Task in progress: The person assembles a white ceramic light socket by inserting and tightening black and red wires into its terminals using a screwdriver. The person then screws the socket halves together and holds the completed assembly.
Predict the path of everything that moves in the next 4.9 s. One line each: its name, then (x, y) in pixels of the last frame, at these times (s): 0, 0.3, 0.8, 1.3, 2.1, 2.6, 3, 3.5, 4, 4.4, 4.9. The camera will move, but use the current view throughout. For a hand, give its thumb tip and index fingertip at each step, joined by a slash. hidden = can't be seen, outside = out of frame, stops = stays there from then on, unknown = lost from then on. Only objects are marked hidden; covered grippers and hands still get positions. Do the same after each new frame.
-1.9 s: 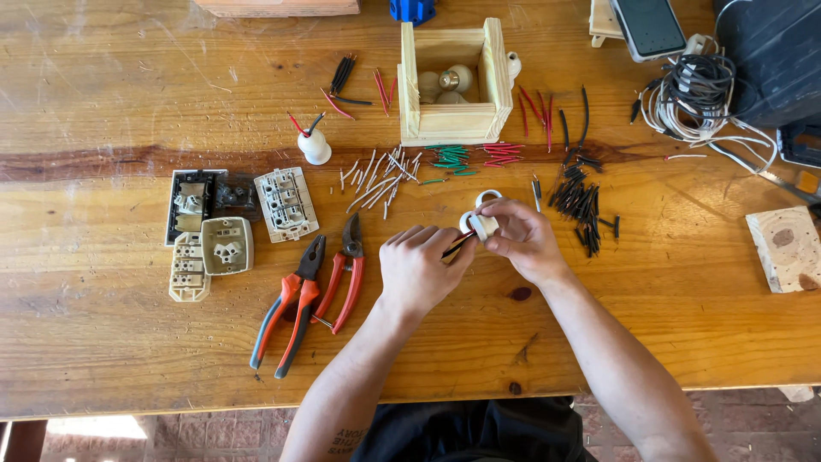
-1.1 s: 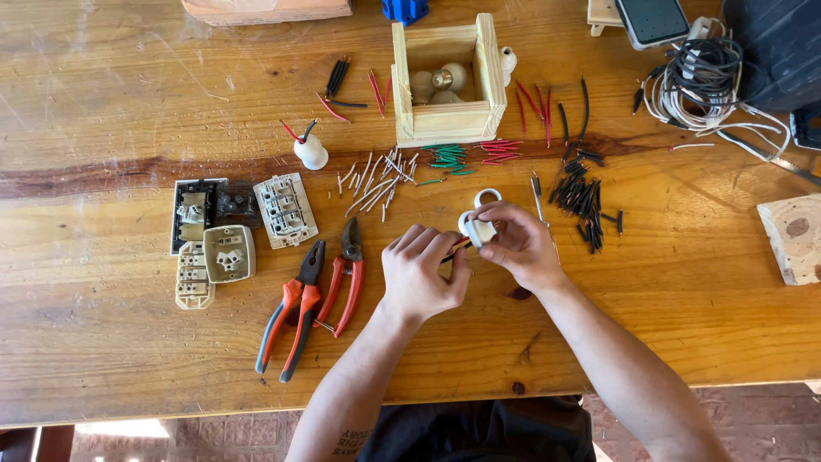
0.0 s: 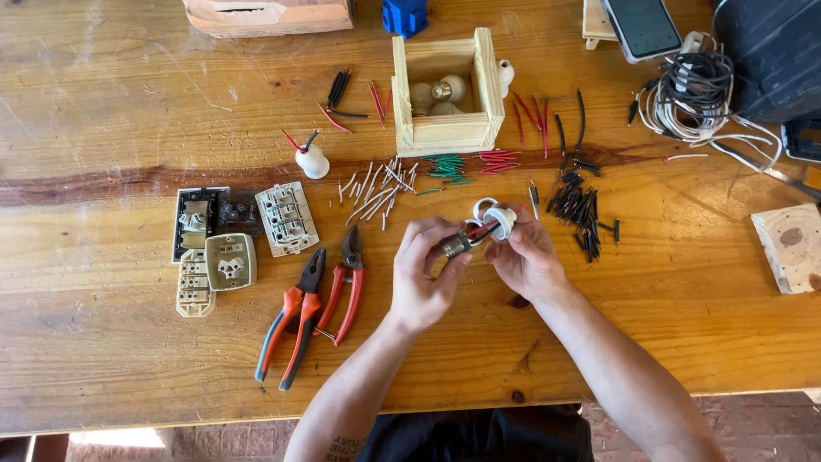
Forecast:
white light socket cap: (500, 222) (497, 233) (490, 234) (485, 237) (484, 238) (485, 238) (484, 237) (481, 238) (481, 237) (475, 241) (476, 244)
left hand: (465, 252)/(458, 229) (482, 259)/(464, 242) (477, 254)/(460, 241) (480, 257)/(462, 243) (475, 257)/(466, 240) (476, 258)/(467, 239) (473, 259)/(467, 238) (469, 255)/(469, 233) (474, 256)/(470, 235) (474, 260)/(467, 218) (479, 265)/(469, 222)
right hand: (510, 236)/(496, 206) (511, 240)/(497, 218) (500, 244)/(492, 225) (488, 248)/(489, 228) (492, 248)/(482, 220) (485, 251)/(480, 217) (484, 252)/(481, 221) (478, 247)/(473, 218) (472, 245)/(477, 246) (475, 249)/(478, 228) (488, 238)/(493, 222)

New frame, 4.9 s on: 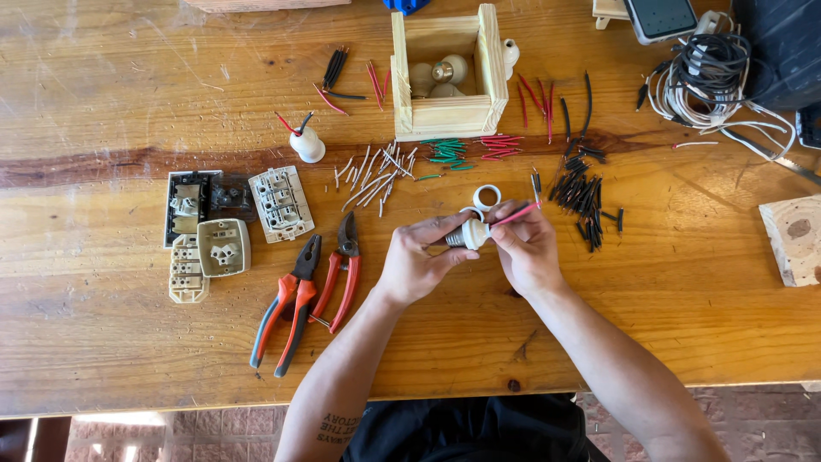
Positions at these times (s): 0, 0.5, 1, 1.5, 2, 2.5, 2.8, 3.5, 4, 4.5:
white light socket cap: (476, 234) (476, 234) (486, 228) (482, 228) (484, 234) (423, 226) (435, 228) (443, 225) (448, 230) (453, 233)
metal socket core with red and black wires: (457, 236) (457, 237) (465, 230) (463, 233) (466, 239) (432, 217) (445, 221) (459, 222) (460, 227) hidden
white threaded socket ring: (488, 196) (488, 196) (488, 196) (488, 196) (488, 196) (488, 196) (488, 196) (494, 194) (474, 228) (467, 233)
left hand: (478, 255)/(469, 211) (478, 256)/(468, 212) (467, 248)/(461, 211) (468, 245)/(460, 214) (473, 254)/(465, 218) (446, 244)/(432, 195) (451, 244)/(443, 197) (453, 244)/(442, 204) (457, 247)/(453, 211) (455, 251)/(457, 216)
right hand: (489, 228)/(494, 211) (489, 231)/(498, 217) (488, 240)/(490, 217) (488, 239)/(486, 216) (491, 244)/(483, 218) (494, 216)/(494, 206) (471, 229)/(468, 209) (491, 213)/(488, 187) (478, 243)/(473, 211) (472, 247)/(467, 215)

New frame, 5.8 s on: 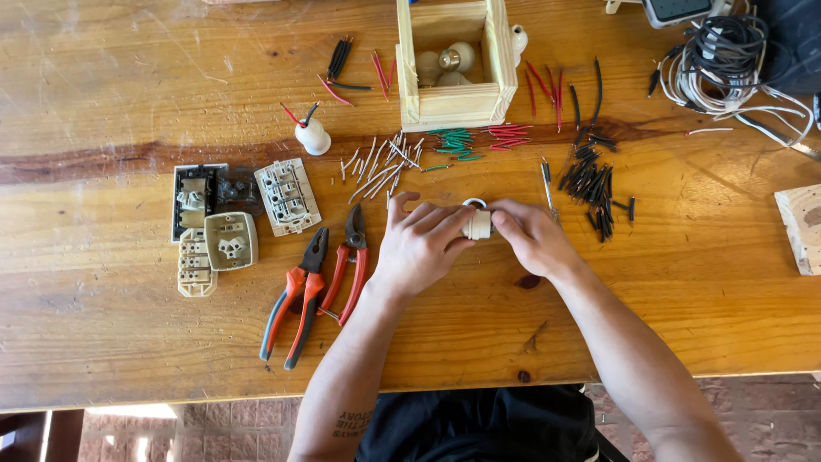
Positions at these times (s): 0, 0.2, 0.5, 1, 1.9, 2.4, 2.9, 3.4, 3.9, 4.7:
white light socket cap: (468, 225) (465, 221) (463, 219) (467, 225) (467, 221) (467, 222) (470, 226) (472, 229) (492, 194) (450, 206)
white threaded socket ring: (481, 225) (475, 221) (473, 218) (476, 225) (478, 221) (477, 221) (480, 227) (481, 228) (505, 195) (463, 209)
left hand: (470, 238)/(472, 210) (466, 237)/(467, 206) (467, 235)/(463, 202) (470, 238)/(467, 207) (471, 237)/(470, 210) (471, 236)/(471, 206) (476, 239)/(473, 213) (478, 240)/(474, 213) (469, 228)/(455, 216) (457, 210)/(451, 192)
right hand: (492, 212)/(485, 226) (480, 225)/(479, 210) (484, 226)/(481, 201) (483, 221)/(481, 214) (481, 227)/(478, 205) (474, 238)/(479, 204) (483, 223)/(487, 231) (480, 224)/(478, 213) (501, 207)/(498, 191) (480, 233)/(475, 202)

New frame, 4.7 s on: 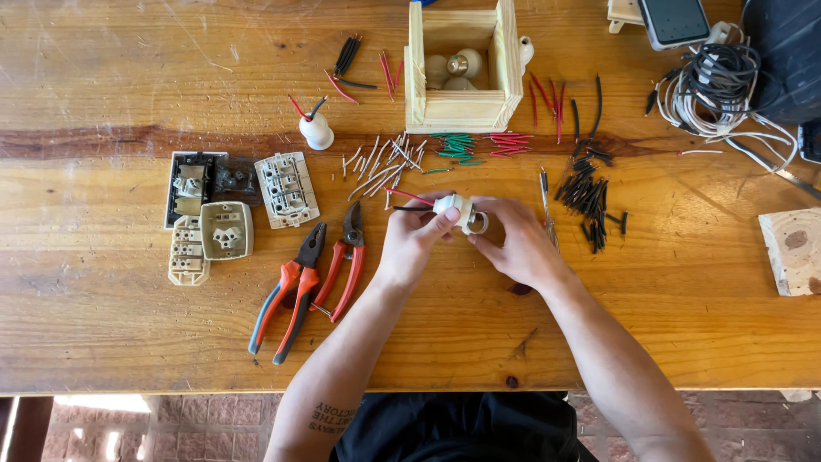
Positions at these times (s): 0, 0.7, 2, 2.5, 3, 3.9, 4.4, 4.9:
white light socket cap: (449, 208) (457, 213) (440, 199) (451, 207) (452, 211) (460, 219) (471, 204) (453, 208)
white flared socket sleeve: (476, 222) (488, 220) (470, 201) (480, 212) (481, 218) (486, 228) hidden hidden
white light socket with red and black wires: (316, 132) (316, 132) (316, 132) (316, 132) (316, 132) (316, 132) (316, 132) (347, 114)
left hand: (456, 212)/(450, 194) (471, 225)/(458, 198) (453, 207)/(444, 188) (467, 222)/(455, 195) (462, 220)/(453, 198) (475, 237)/(462, 202) (322, 157)/(298, 130) (355, 126)/(337, 109)
right hand: (476, 237)/(474, 206) (476, 233)/(482, 202) (501, 211)/(480, 221) (508, 208)/(505, 232) (475, 232)/(480, 193) (489, 226)/(479, 203) (464, 217)/(477, 188) (491, 94)/(484, 77)

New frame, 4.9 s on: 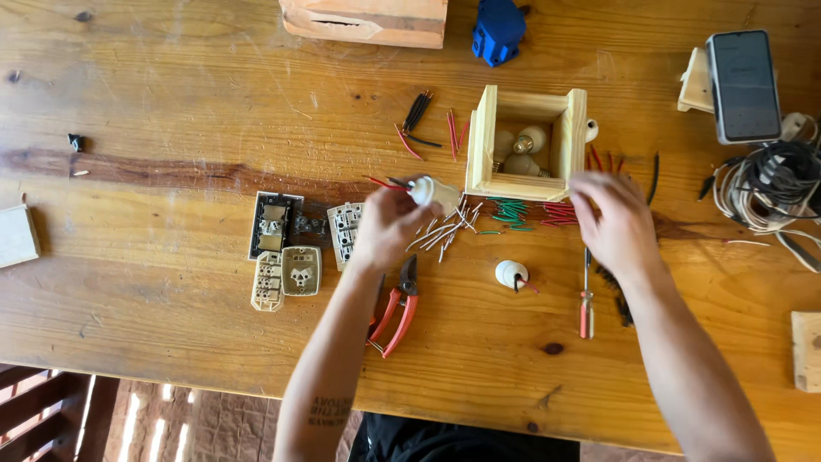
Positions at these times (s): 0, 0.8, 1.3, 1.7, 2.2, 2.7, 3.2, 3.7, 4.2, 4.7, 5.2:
white light socket with red and black wires: (434, 195) (494, 200) (611, 246) (716, 293) (761, 312) (820, 371) outside outside outside outside outside
white light bulb: (530, 140) (579, 211) (703, 265) outside outside outside outside outside outside outside outside
left hand: (439, 207)/(423, 183) (486, 202)/(490, 200) (603, 253)/(601, 254) (718, 297)/(704, 288) (768, 325)/(746, 298) outside/(812, 355) outside outside outside outside outside
right hand: (569, 195)/(565, 180) (554, 227)/(569, 174) (692, 281)/(705, 230) outside outside outside outside outside outside outside outside

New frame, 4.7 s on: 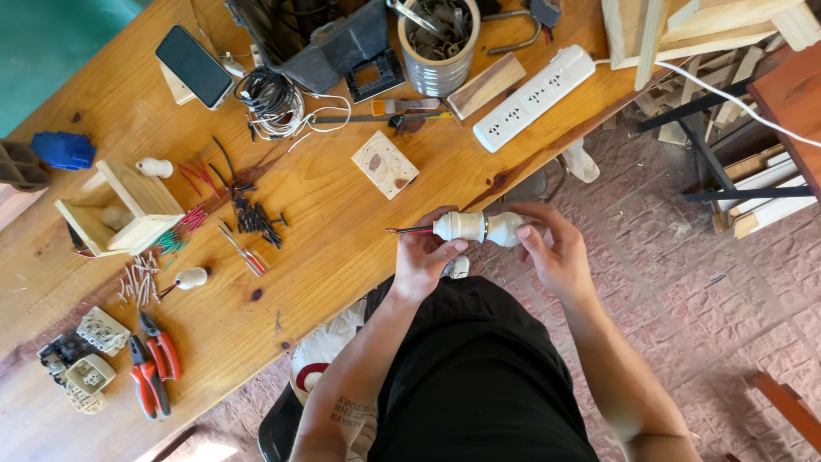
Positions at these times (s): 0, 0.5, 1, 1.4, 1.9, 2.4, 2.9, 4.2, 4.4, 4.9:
white light socket with red and black wires: (460, 227) (505, 220) (465, 166) (448, 137) (486, 132) (494, 154) (471, 176) (459, 182) (463, 177) (467, 172)
white light bulb: (505, 228) (551, 222) (506, 171) (480, 124) (532, 126) (539, 128) (507, 156) (497, 166) stops
left hand: (474, 240)/(459, 203) (519, 230)/(504, 196) (477, 170)/(470, 150) (455, 140)/(450, 138) (505, 128)/(485, 120) (503, 148)/(495, 149) (479, 169)/(469, 169) (464, 179)/(462, 176) (468, 175)/(465, 171) (466, 171)/(469, 171)
right hand: (518, 227)/(510, 221) (563, 217)/(553, 218) (514, 163)/(505, 160) (479, 144)/(482, 104) (519, 104)/(536, 146) (544, 142)/(532, 115) (497, 126)/(495, 136) (518, 165)/(493, 133) (519, 141)/(549, 157) (508, 186)/(489, 140)

